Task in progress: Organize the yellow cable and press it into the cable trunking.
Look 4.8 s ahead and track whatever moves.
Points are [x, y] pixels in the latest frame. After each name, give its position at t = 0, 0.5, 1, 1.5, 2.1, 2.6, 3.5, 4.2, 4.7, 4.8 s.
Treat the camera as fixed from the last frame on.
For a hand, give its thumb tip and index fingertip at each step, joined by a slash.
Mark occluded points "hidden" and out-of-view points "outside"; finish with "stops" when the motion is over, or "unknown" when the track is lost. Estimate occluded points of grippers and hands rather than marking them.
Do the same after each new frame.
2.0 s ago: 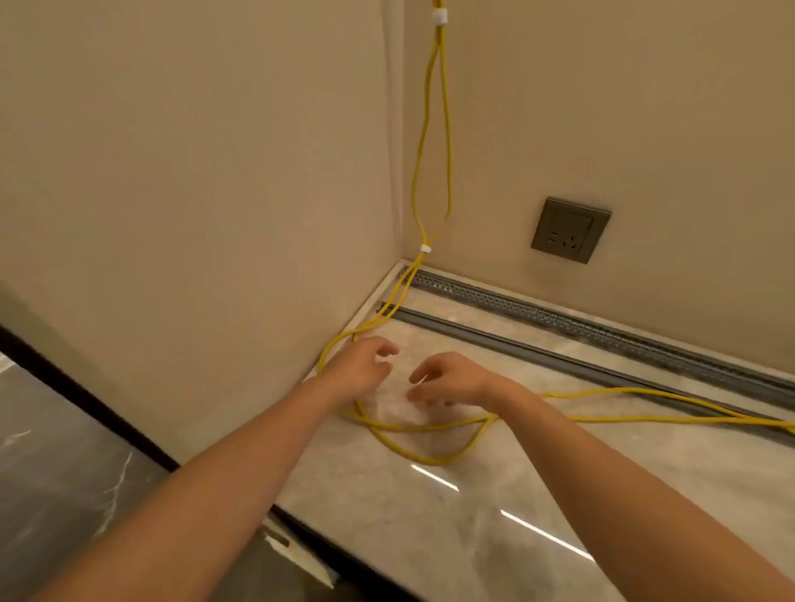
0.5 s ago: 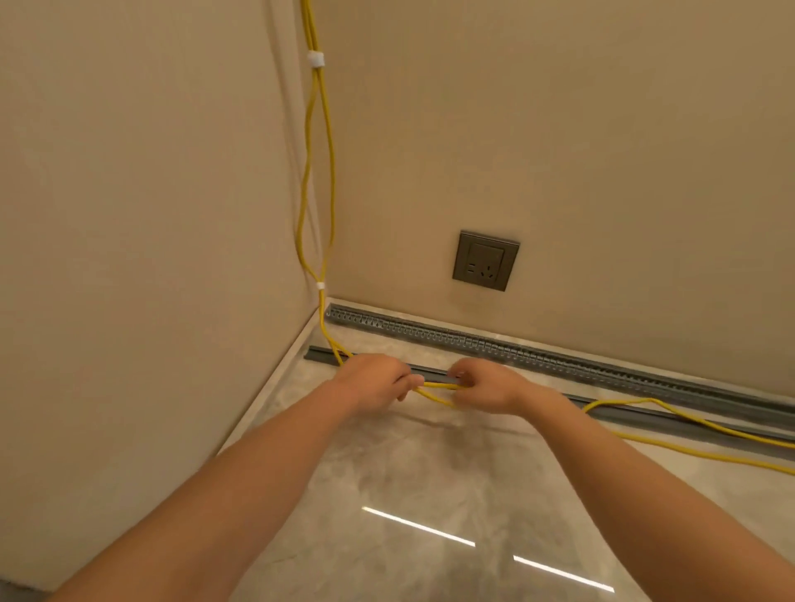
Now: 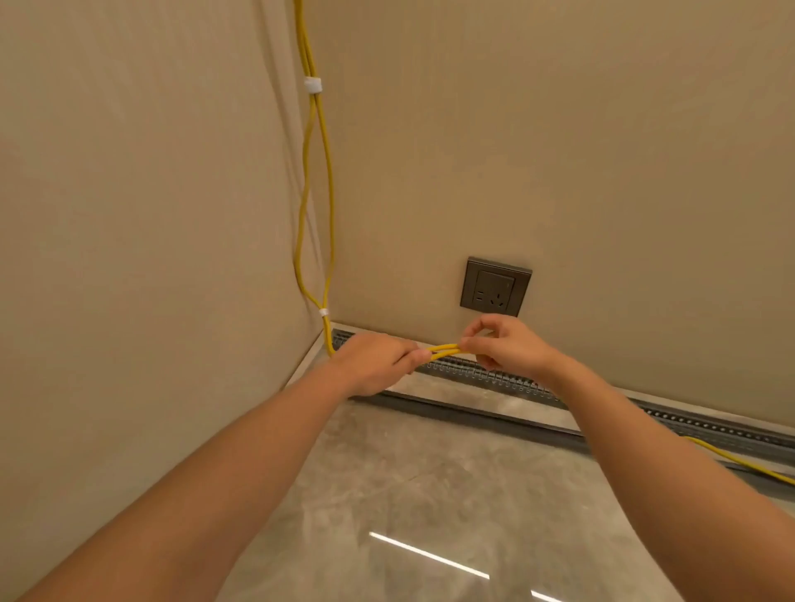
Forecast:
yellow cable: [445, 350] [431, 333] [426, 352] [432, 365] [407, 366] [387, 361] [392, 367] [466, 381] [394, 369] [404, 369]
gray slotted trunking base: [609, 407] [609, 407] [609, 407] [574, 406] [551, 408] [545, 406] [538, 406] [538, 407] [546, 404] [558, 406]
left hand: [429, 349]/[410, 367] [394, 321]/[393, 320] [383, 341]/[391, 342] [377, 373]/[397, 363] [394, 361]/[402, 356] [364, 355]/[373, 352] [378, 368]/[384, 358] [373, 366]/[382, 361] [376, 368]/[377, 366] [385, 367]/[389, 362]
right hand: [458, 342]/[464, 345] [462, 335]/[462, 339] [457, 358]/[449, 358] [470, 373]/[459, 372] [423, 371]/[408, 363] [424, 375]/[398, 353] [418, 379]/[408, 372] [415, 380]/[404, 374] [418, 376]/[400, 372] [427, 374]/[409, 365]

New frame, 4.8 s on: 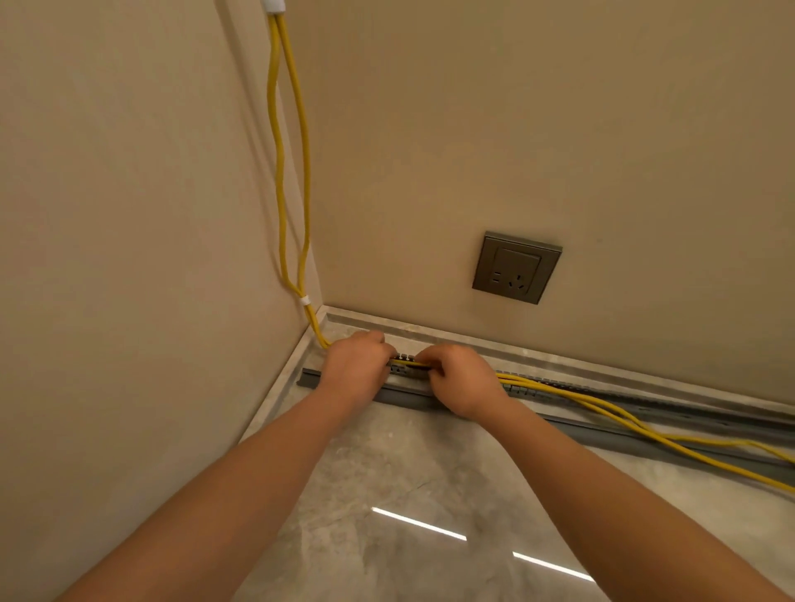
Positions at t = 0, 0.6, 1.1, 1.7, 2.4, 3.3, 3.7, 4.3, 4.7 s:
yellow cable: [410, 364] [504, 380] [520, 383] [524, 383] [540, 383] [582, 393] [592, 397] [637, 401] [632, 404]
gray slotted trunking base: [578, 396] [641, 409] [653, 412] [685, 413] [667, 411] [705, 415] [697, 415] [633, 409] [636, 410]
left hand: [387, 359]/[391, 353] [474, 381]/[476, 371] [490, 386]/[490, 369] [471, 378]/[480, 374] [522, 394]/[527, 389] [524, 389]/[532, 387] [563, 395]/[566, 393] [571, 394]/[575, 393] [576, 395]/[577, 393]
right hand: [436, 368]/[414, 357] [533, 397]/[523, 367] [559, 392]/[540, 381] [556, 368]/[558, 382] [555, 379]/[553, 378] [607, 383]/[625, 385] [606, 389]/[607, 390] [676, 405]/[674, 399] [665, 398]/[678, 404]

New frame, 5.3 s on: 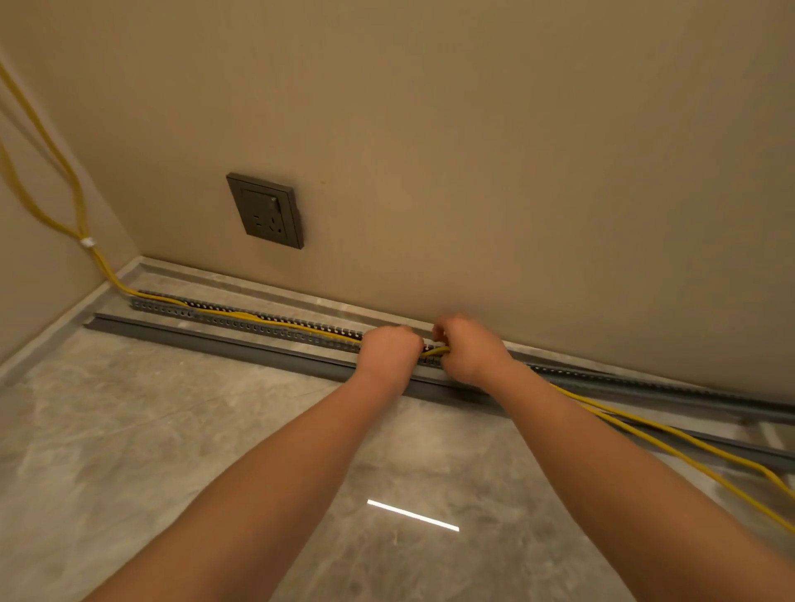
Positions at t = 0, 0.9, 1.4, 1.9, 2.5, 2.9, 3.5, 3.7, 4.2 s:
yellow cable: [434, 351] [454, 354] [450, 352] [470, 355] [515, 368] [511, 358] [537, 372] [546, 374] [568, 379]
gray slotted trunking base: [429, 357] [446, 362] [449, 362] [466, 362] [499, 371] [491, 367] [444, 358] [442, 359] [452, 358]
left hand: [397, 345]/[404, 343] [407, 353]/[415, 343] [400, 354]/[409, 347] [461, 354]/[455, 354] [453, 361]/[461, 359] [454, 360]/[459, 357] [523, 371]/[519, 368] [521, 371]/[522, 370] [530, 363]/[532, 366]
right hand: [445, 356]/[435, 343] [468, 351]/[469, 367] [469, 348]/[473, 352] [478, 355]/[475, 356] [547, 353]/[556, 382] [533, 356]/[548, 358] [553, 366]/[541, 367] [563, 376]/[544, 373] [584, 363]/[606, 373]

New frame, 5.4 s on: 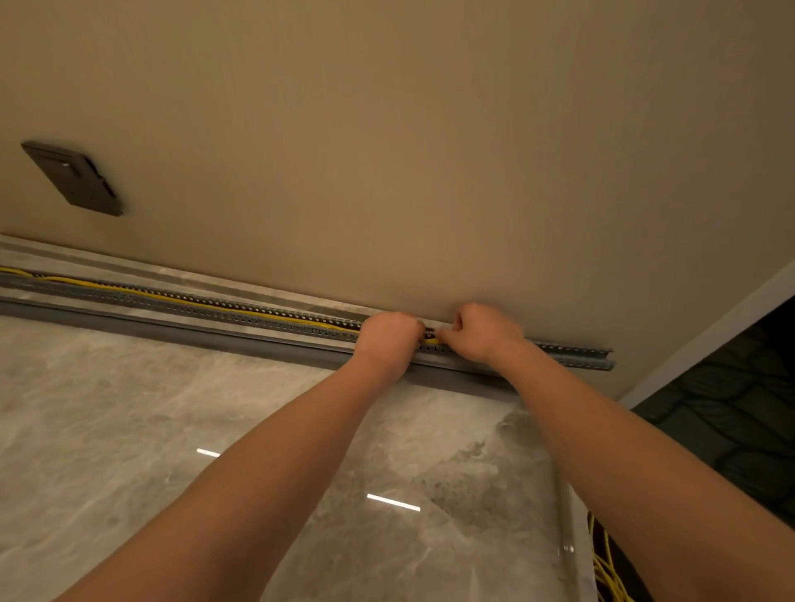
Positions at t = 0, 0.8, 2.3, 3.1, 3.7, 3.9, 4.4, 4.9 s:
yellow cable: [430, 341] [459, 343] [509, 342] [535, 353] [542, 353] [546, 354] [548, 369] [556, 386]
gray slotted trunking base: [280, 320] [288, 323] [302, 327] [318, 328] [329, 333] [327, 334] [331, 342] [331, 355]
left hand: [407, 335]/[411, 338] [432, 335]/[433, 330] [454, 342]/[460, 343] [517, 349]/[530, 342] [507, 349]/[524, 344] [508, 347]/[524, 341] [506, 358]/[529, 353] [504, 375]/[527, 370]
right hand: [437, 328]/[459, 334] [484, 335]/[486, 337] [537, 335]/[541, 341] [554, 349]/[533, 347] [576, 345]/[548, 342] [578, 346]/[556, 344] [586, 373]/[560, 359] [596, 393]/[577, 390]

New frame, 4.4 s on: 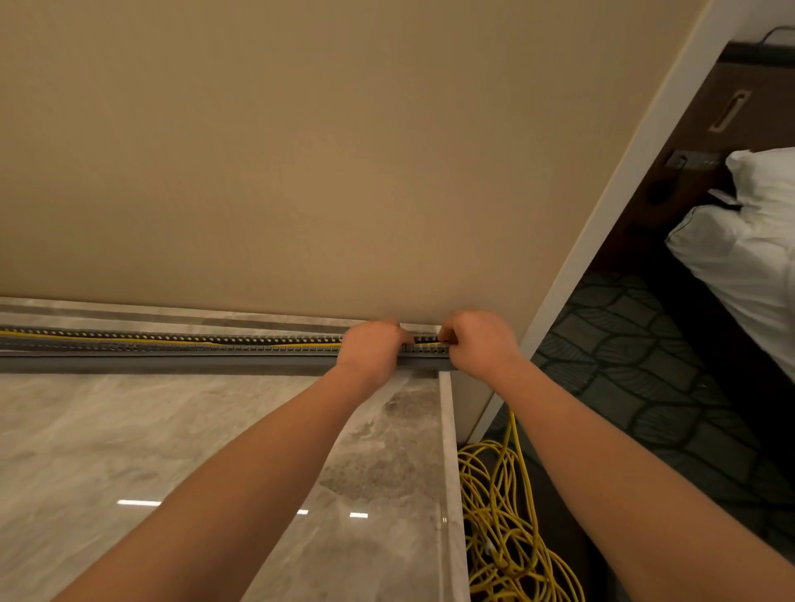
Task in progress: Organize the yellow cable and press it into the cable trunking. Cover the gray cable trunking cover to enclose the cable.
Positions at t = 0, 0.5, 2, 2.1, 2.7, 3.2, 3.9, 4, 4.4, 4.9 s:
yellow cable: [427, 345] [433, 359] [453, 361] stops
gray slotted trunking base: [205, 345] [202, 356] [193, 359] [193, 359] [193, 359] [193, 359] [266, 361] stops
gray trunking cover: [205, 364] [205, 364] [191, 372] [196, 372] [247, 347] [256, 343] [266, 347] stops
left hand: [391, 341]/[414, 334] [389, 356]/[411, 349] [411, 370]/[419, 353] [418, 360]/[429, 346] [424, 334]/[429, 329] [431, 332]/[431, 325] [444, 357]/[439, 332] [442, 355]/[439, 331] [442, 355]/[443, 337] [442, 356]/[443, 340]
right hand: [460, 344]/[440, 336] [465, 359]/[452, 360] [464, 367]/[459, 368] [473, 358]/[466, 361] [491, 348]/[476, 330] [493, 333]/[482, 325] [470, 361]/[470, 333] [472, 364]/[470, 334] [474, 361]/[475, 346] [475, 363]/[478, 358]

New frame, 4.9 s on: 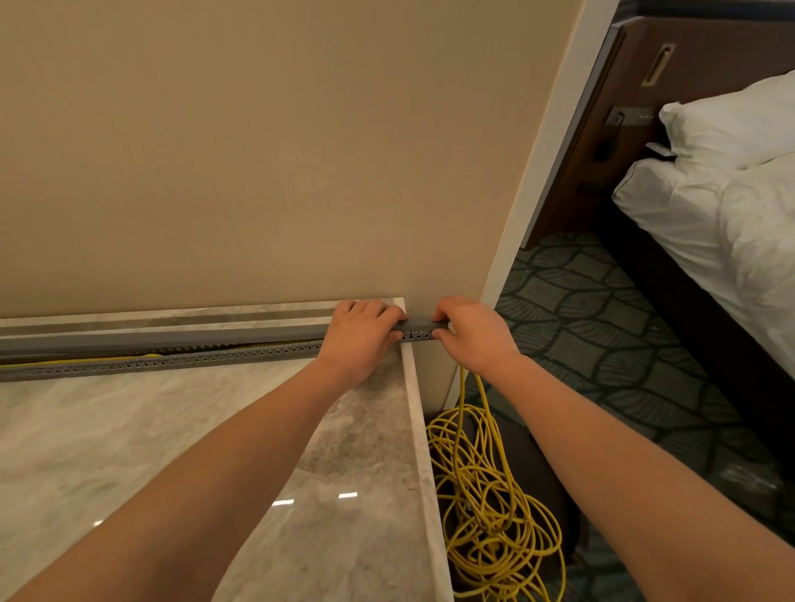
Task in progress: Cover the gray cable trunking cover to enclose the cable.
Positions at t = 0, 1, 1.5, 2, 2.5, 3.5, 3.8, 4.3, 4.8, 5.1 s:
gray slotted trunking base: [224, 357] [228, 356] [211, 358] [215, 358] [228, 358] [123, 372] [83, 376] [87, 378] outside [50, 371]
gray trunking cover: [224, 335] [228, 338] [211, 340] [215, 339] [228, 340] [122, 347] [81, 351] [97, 351] outside outside
left hand: [402, 326]/[402, 311] [407, 345]/[408, 317] [411, 339]/[412, 312] [387, 336]/[390, 318] [386, 332]/[389, 332] [336, 348]/[330, 306] [266, 359]/[260, 316] [69, 383]/[78, 334] outside outside
right hand: [435, 329]/[437, 324] [420, 339]/[421, 313] [410, 340]/[417, 334] [421, 336]/[421, 334] [419, 337]/[418, 338] [366, 353]/[360, 311] [308, 356]/[304, 318] [135, 375]/[144, 331] outside outside

